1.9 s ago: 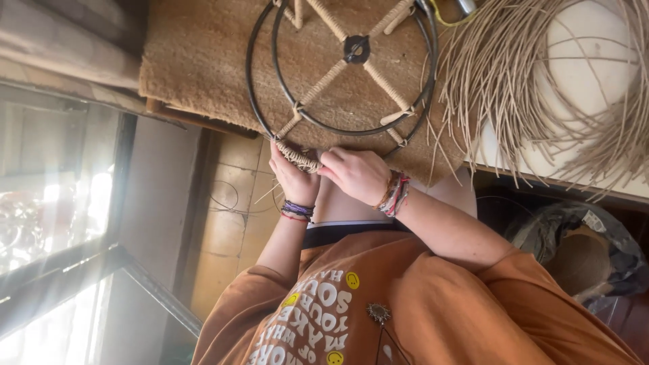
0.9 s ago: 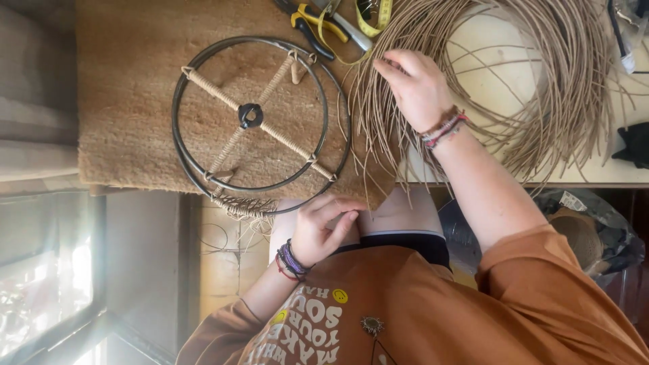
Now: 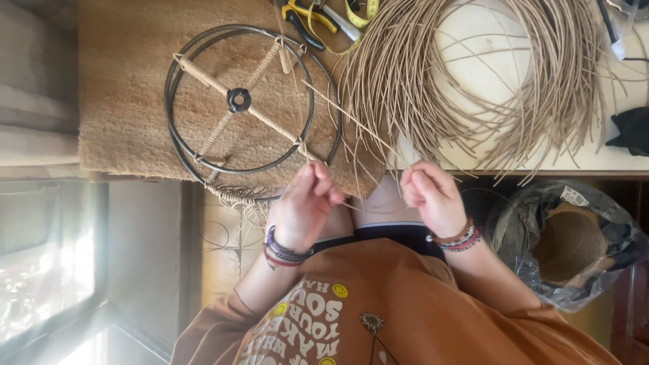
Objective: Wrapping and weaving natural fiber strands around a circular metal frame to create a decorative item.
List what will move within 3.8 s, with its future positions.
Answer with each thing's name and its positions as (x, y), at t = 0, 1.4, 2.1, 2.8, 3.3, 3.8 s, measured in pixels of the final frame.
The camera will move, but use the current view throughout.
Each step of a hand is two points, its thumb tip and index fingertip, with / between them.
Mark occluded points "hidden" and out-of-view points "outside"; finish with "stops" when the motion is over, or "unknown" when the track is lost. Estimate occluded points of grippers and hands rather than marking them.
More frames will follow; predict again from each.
tan fiber strand: (373, 137) (361, 241) (330, 200) (305, 230) (314, 204) (313, 191)
left hand: (306, 166)/(320, 175) (253, 177)/(275, 169) (237, 183)/(254, 174) (299, 211)/(276, 188) (328, 241)/(324, 241) (303, 181)/(301, 164)
right hand: (415, 173)/(401, 181) (395, 202)/(385, 210) (392, 211)/(395, 219) (291, 189)/(292, 188) (326, 212)/(311, 206) (323, 192)/(319, 188)

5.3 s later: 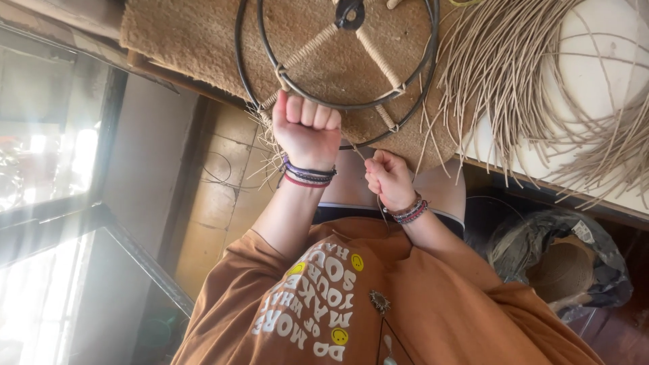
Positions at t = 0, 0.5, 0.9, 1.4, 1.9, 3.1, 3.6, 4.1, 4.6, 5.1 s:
tan fiber strand: (359, 153) (352, 161) (346, 186) (346, 163) (296, 147) hidden hidden hidden hidden hidden
tan fiber strand: hidden hidden hidden hidden hidden (482, 86) (440, 141) (382, 175) stops
left hand: (278, 90)/(290, 125) (319, 186)/(321, 223) (353, 145)/(359, 170) (339, 147)/(340, 172) (286, 157)/(279, 155) (394, 164)/(411, 160) (311, 136)/(322, 161) (343, 135)/(364, 127) (349, 139)/(369, 148) (311, 119)/(328, 123)
right hand: (366, 158)/(376, 170) (360, 159)/(375, 190) (364, 182)/(369, 173) (354, 141)/(357, 136) (314, 145)/(328, 143) (483, 60)/(477, 61) (467, 182)/(454, 190) (402, 195)/(395, 197) (409, 185)/(395, 190) (425, 211)/(423, 219)

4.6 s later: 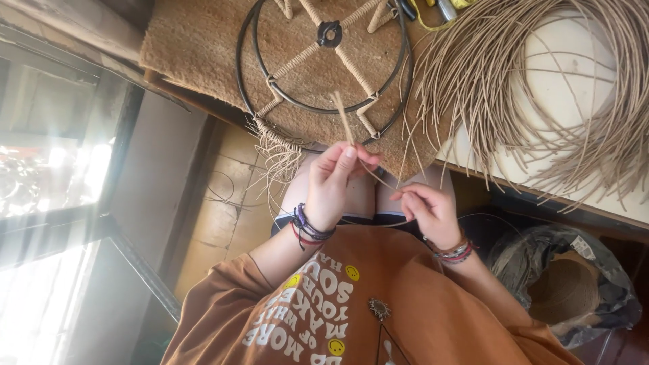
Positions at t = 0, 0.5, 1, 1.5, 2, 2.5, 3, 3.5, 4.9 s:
tan fiber strand: (379, 179) (376, 181) (380, 204) (357, 200) (345, 180) (376, 164) (374, 175) (376, 171) (350, 164)
left hand: (348, 147)/(367, 155) (312, 128)/(328, 132) (315, 175)/(333, 186) (335, 186)/(346, 161) (352, 174)/(346, 154) (339, 172)/(349, 172) (394, 192)/(398, 186) (360, 184)/(376, 177) (331, 180)/(353, 176)
right hand: (406, 191)/(393, 196) (423, 217)/(421, 225) (430, 213)/(425, 223) (386, 184)/(373, 184) (363, 148)/(367, 156) (365, 164)/(381, 136) (389, 188)/(388, 183) (392, 168)/(383, 169) (356, 171)/(350, 172)

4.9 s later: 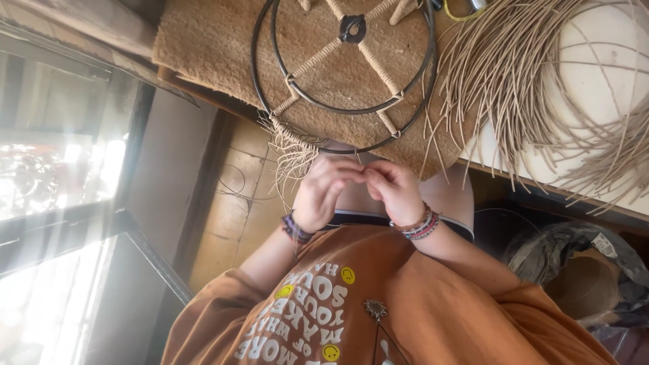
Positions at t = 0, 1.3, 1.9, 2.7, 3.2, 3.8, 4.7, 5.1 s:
tan fiber strand: (360, 165) (354, 169) (351, 171) (308, 161) hidden hidden hidden hidden
tan fiber strand: hidden hidden hidden hidden hidden (523, 128) (418, 151) (403, 156)
left hand: (340, 182)/(363, 178) (348, 180)/(352, 189) (341, 150)/(350, 142) (320, 158)/(303, 165) (326, 169)/(320, 167) (408, 136)/(444, 137) (405, 155)/(419, 146) (400, 155)/(415, 160)
right hand: (366, 172)/(360, 173) (360, 176)/(359, 190) (362, 146)/(366, 139) (365, 149)/(368, 145) (478, 45)/(471, 45) (502, 142)/(486, 148) (423, 181)/(411, 180) (419, 186)/(405, 190)

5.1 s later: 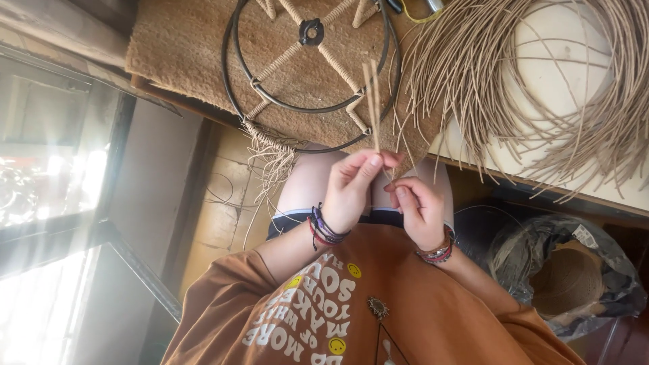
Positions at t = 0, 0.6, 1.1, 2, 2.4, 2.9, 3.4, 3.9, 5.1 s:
circular metal frame: (311, 44) (311, 44) (311, 44) (311, 44) (311, 44) (311, 44) (311, 44) (311, 44) (322, 53)
tan fiber strand: (383, 157) (349, 167) (356, 226) (368, 174) (361, 162) (348, 170) (339, 162) (335, 160) (314, 168)
left hand: (379, 156)/(394, 160) (282, 120)/(295, 121) (328, 181)/(345, 170) (364, 171)/(364, 174) (329, 139)/(332, 117) (325, 210)/(340, 170) (276, 122)/(288, 152) (254, 115)/(268, 143) (317, 162)/(326, 182)
right hand: (400, 185)/(387, 190) (392, 195)/(395, 209) (405, 191)/(391, 194) (369, 185)/(373, 179) (369, 166)/(365, 164) (358, 168)/(348, 170) (350, 166)/(356, 172) (349, 168)/(357, 175) (317, 158)/(343, 152)

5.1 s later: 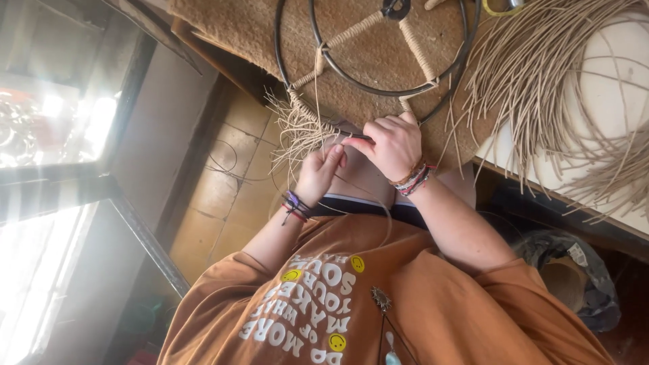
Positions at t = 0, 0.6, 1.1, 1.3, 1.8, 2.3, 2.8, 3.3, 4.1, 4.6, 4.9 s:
circular metal frame: (387, 25) (378, 13) (372, 5) (372, 6) (361, 3) (373, 5) (373, 17) (352, 23) (348, 11) stops
tan fiber strand: hidden hidden hidden hidden hidden hidden hidden hidden (469, 56) (505, 152) (466, 171)
left hand: (339, 147)/(345, 168) (295, 152)/(292, 129) (228, 178)/(250, 126) (204, 180)/(226, 123) (249, 153)/(261, 141) (258, 134)/(279, 121) (277, 116)/(274, 127) (277, 153)/(267, 152) (394, 181)/(388, 181) (426, 98)/(438, 115) (419, 97)/(428, 114)
right hand: (344, 143)/(372, 140) (319, 124)/(328, 124) (304, 121)/(321, 120) (306, 119)/(321, 120) (297, 113)/(320, 123) (301, 120)/(323, 123) (296, 132)/(319, 133) (293, 141)/(309, 133) (476, 56)/(472, 54) (493, 163)/(480, 171) (520, 146)/(505, 154)

